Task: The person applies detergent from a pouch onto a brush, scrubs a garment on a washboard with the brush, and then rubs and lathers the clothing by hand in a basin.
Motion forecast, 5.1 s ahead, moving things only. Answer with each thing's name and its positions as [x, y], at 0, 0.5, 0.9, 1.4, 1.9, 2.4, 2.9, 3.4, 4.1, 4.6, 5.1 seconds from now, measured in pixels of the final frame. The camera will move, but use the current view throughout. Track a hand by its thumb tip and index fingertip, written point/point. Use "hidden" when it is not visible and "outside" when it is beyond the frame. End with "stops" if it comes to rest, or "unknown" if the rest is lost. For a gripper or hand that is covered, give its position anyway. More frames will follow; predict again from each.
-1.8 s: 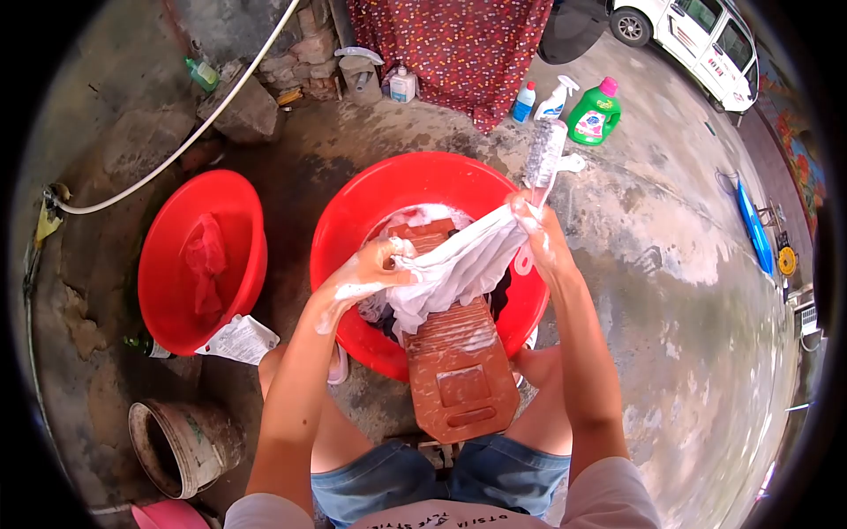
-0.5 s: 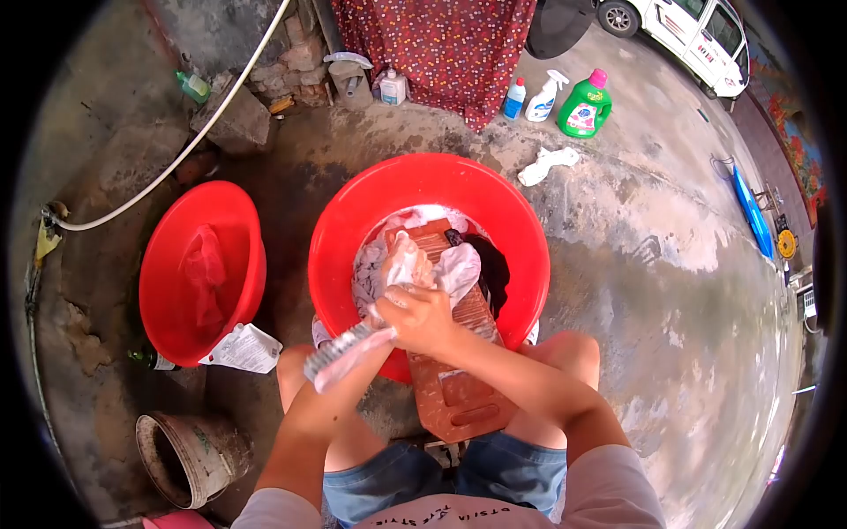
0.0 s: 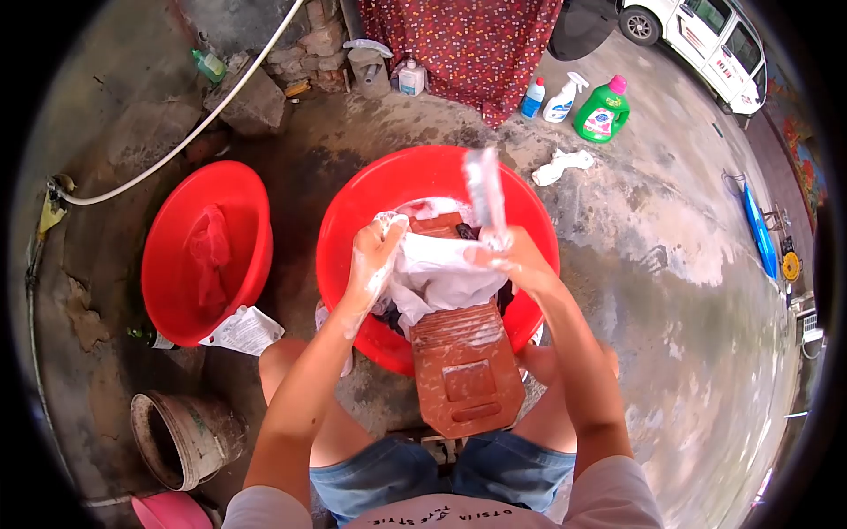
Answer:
white printed T-shirt: [439, 274] [433, 314] [443, 282] [445, 276] [451, 175] [441, 291] [435, 291] [431, 299] [425, 305] stops
pink and white scrub brush: [488, 205] [403, 247] [481, 189] [475, 199] [533, 58] [505, 314] [469, 344] [466, 337] [436, 310] [427, 338] [464, 351]
left hand: [400, 220]/[407, 235] [432, 227]/[453, 223] [448, 245]/[451, 250] [421, 259]/[419, 254] [404, 161]/[395, 143] [465, 382]/[468, 360] [474, 397]/[477, 372] [473, 397]/[477, 378] stops
right hand: [473, 242]/[473, 245] [413, 275]/[419, 270] [463, 218]/[462, 232] [473, 257]/[473, 253] [540, 140]/[542, 129] [505, 337]/[507, 343] [490, 354]/[470, 336] [481, 349]/[466, 332] [454, 317]/[436, 302] [441, 337]/[420, 322] [474, 356]/[453, 337]

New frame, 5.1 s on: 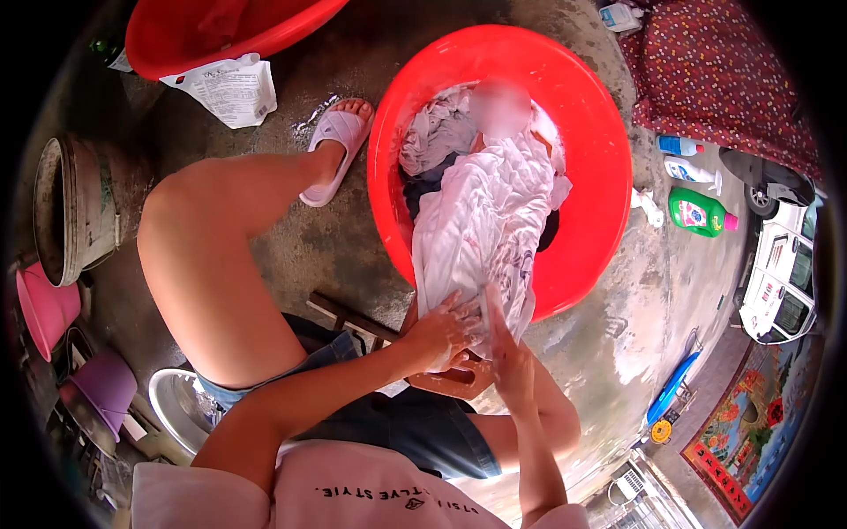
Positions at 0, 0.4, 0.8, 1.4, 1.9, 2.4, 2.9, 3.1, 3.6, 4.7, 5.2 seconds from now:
white printed T-shirt: [483, 225] [479, 225] [473, 224] [473, 224] [492, 238] [488, 239] [481, 239] [483, 240] [495, 250] [487, 236] [512, 252]
pink and white scrub brush: [496, 315] [518, 209] [473, 200] [516, 179] [527, 266] [509, 217] [518, 191] [516, 193] [546, 242] [518, 193] [505, 293]
left hand: [463, 357]/[473, 339] [463, 355]/[469, 341] [465, 355]/[474, 340] [468, 344]/[477, 329] [478, 352]/[490, 321] [458, 340]/[471, 302] [454, 309]/[453, 287] [450, 295]/[443, 288] [469, 326]/[474, 314] [467, 287]/[472, 280] [446, 287]/[461, 276]
right hand: [501, 326]/[499, 294] [519, 234]/[518, 207] [484, 227]/[482, 210] [517, 205]/[517, 182] [531, 287]/[529, 258] [512, 240]/[512, 224] [513, 203]/[527, 193] [509, 212]/[521, 211] [547, 266]/[552, 240] [506, 212]/[516, 211] [511, 317]/[511, 288]

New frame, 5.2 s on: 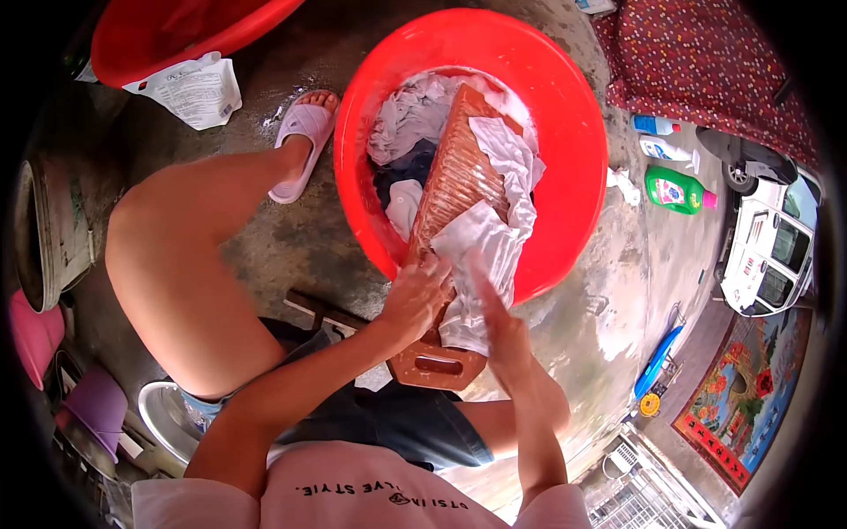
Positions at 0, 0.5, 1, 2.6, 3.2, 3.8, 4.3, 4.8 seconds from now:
white printed T-shirt: [487, 238] [492, 237] [486, 236] [530, 258] [497, 248] [477, 238] [476, 229] [470, 233]
pink and white scrub brush: [482, 280] [480, 256] [452, 271] [607, 259] [478, 315] [471, 325] [507, 309] [523, 207]
left hand: [422, 277]/[435, 265] [440, 288]/[449, 259] [427, 296]/[445, 264] [411, 94]/[405, 89] [434, 348]/[438, 339] [423, 356]/[435, 336] [427, 352]/[436, 331] [431, 357]/[436, 335]
right hand: [490, 304]/[488, 275] [494, 275]/[487, 243] [475, 288]/[458, 262] [599, 288]/[606, 265] [497, 342]/[495, 308] [491, 346]/[491, 313] [507, 322]/[516, 291] [516, 221]/[525, 209]

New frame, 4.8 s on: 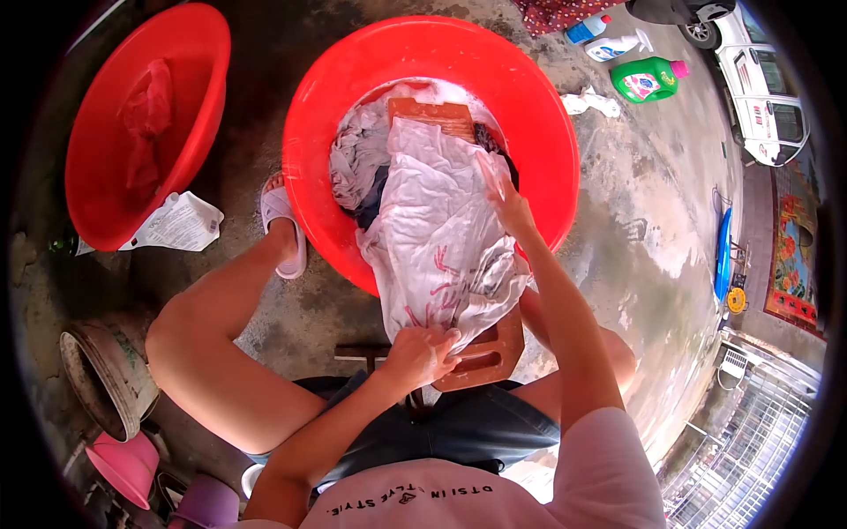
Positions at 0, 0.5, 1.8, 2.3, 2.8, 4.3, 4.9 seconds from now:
white printed T-shirt: [439, 231] [459, 238] [459, 257] [519, 103] [439, 194] [427, 209] [405, 208]
pink and white scrub brush: [492, 179] [523, 219] [532, 185] [514, 197] [492, 213] [466, 256] [465, 224]
left hand: [455, 359]/[450, 337] [506, 337]/[496, 325] [496, 395]/[497, 366] [522, 361]/[517, 298] [459, 326]/[471, 294] [476, 344]/[482, 311] [472, 344]/[475, 309]
right hand: [491, 196]/[496, 180] [521, 237]/[531, 235] [514, 189]/[516, 192] [640, 1]/[637, 2] [500, 237]/[498, 233] [493, 280]/[474, 250] [482, 247]/[466, 214]

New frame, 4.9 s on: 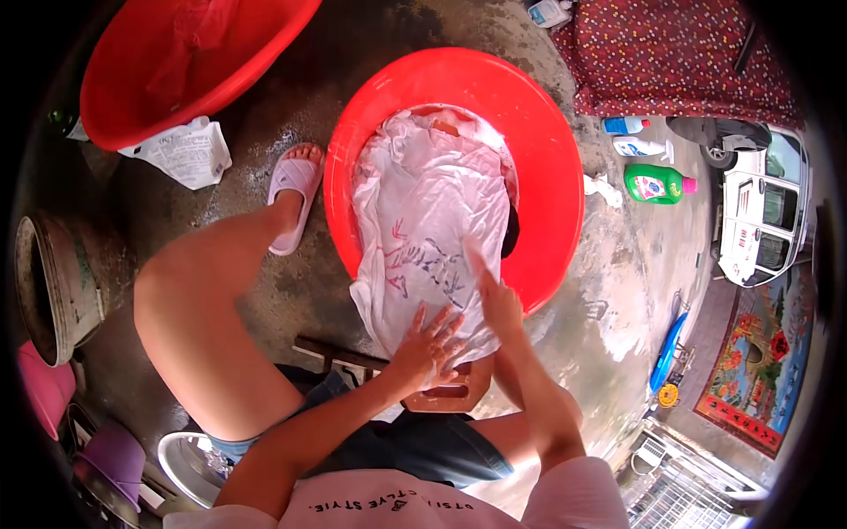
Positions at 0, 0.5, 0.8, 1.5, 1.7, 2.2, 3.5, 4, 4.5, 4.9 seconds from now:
white printed T-shirt: [430, 231] [429, 224] [430, 233] [442, 249] [437, 252] [434, 251] [423, 235] [431, 284] [425, 264] [425, 261]
pink and white scrub brush: [478, 264] [497, 200] [494, 225] [463, 330] [448, 354] [494, 347] [509, 204] [481, 330] [492, 208] [476, 210]
left hand: [453, 373]/[464, 343] [457, 372]/[465, 340] [452, 347]/[456, 309] [414, 316]/[399, 316] [400, 330]/[389, 315] [441, 373]/[453, 357] [450, 368]/[462, 347] [478, 415]/[476, 407] [445, 356]/[465, 328] [444, 358]/[466, 335]
right hand: [485, 289]/[482, 256] [493, 214]/[495, 195] [492, 237]/[492, 213] [466, 356]/[465, 330] [456, 373]/[455, 347] [491, 383]/[495, 353] [505, 213]/[510, 201] [493, 354]/[488, 327] [489, 223]/[491, 204] [477, 230]/[480, 208]

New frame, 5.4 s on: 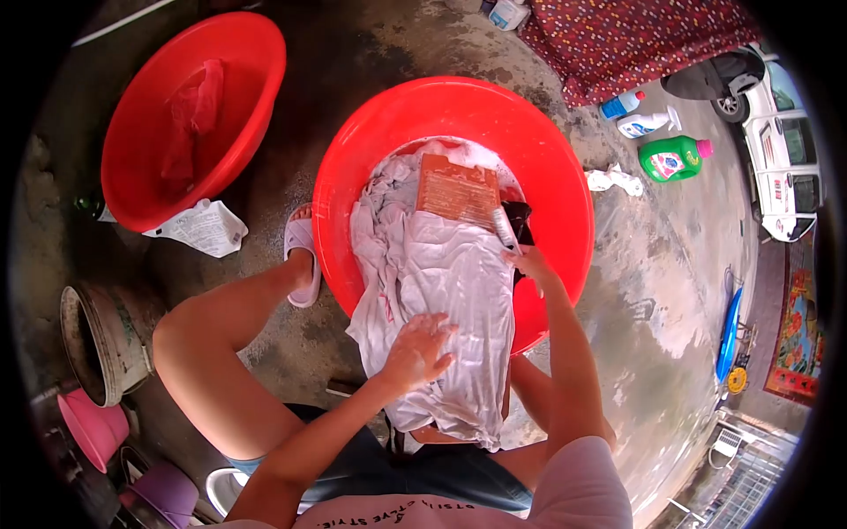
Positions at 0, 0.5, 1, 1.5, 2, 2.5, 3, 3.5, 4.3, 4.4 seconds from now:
white printed T-shirt: [434, 298] [441, 381] [396, 314] [404, 222] [434, 250] [411, 254] [401, 250] [394, 254] [394, 258] [392, 261]
pink and white scrub brush: [506, 233] [413, 305] hidden [413, 305] [513, 313] [465, 245] [463, 297] [448, 327] [483, 216] [486, 214]
left hand: [451, 353]/[455, 327] [456, 273]/[452, 272] [348, 325]/[356, 333] [370, 70]/[369, 67] [460, 365]/[478, 330] [450, 380]/[459, 370] [438, 367]/[452, 357] [440, 369]/[455, 354] [444, 371]/[458, 357] [444, 378]/[458, 364]
right hand: [503, 251]/[510, 259] [446, 347]/[456, 321] unknown

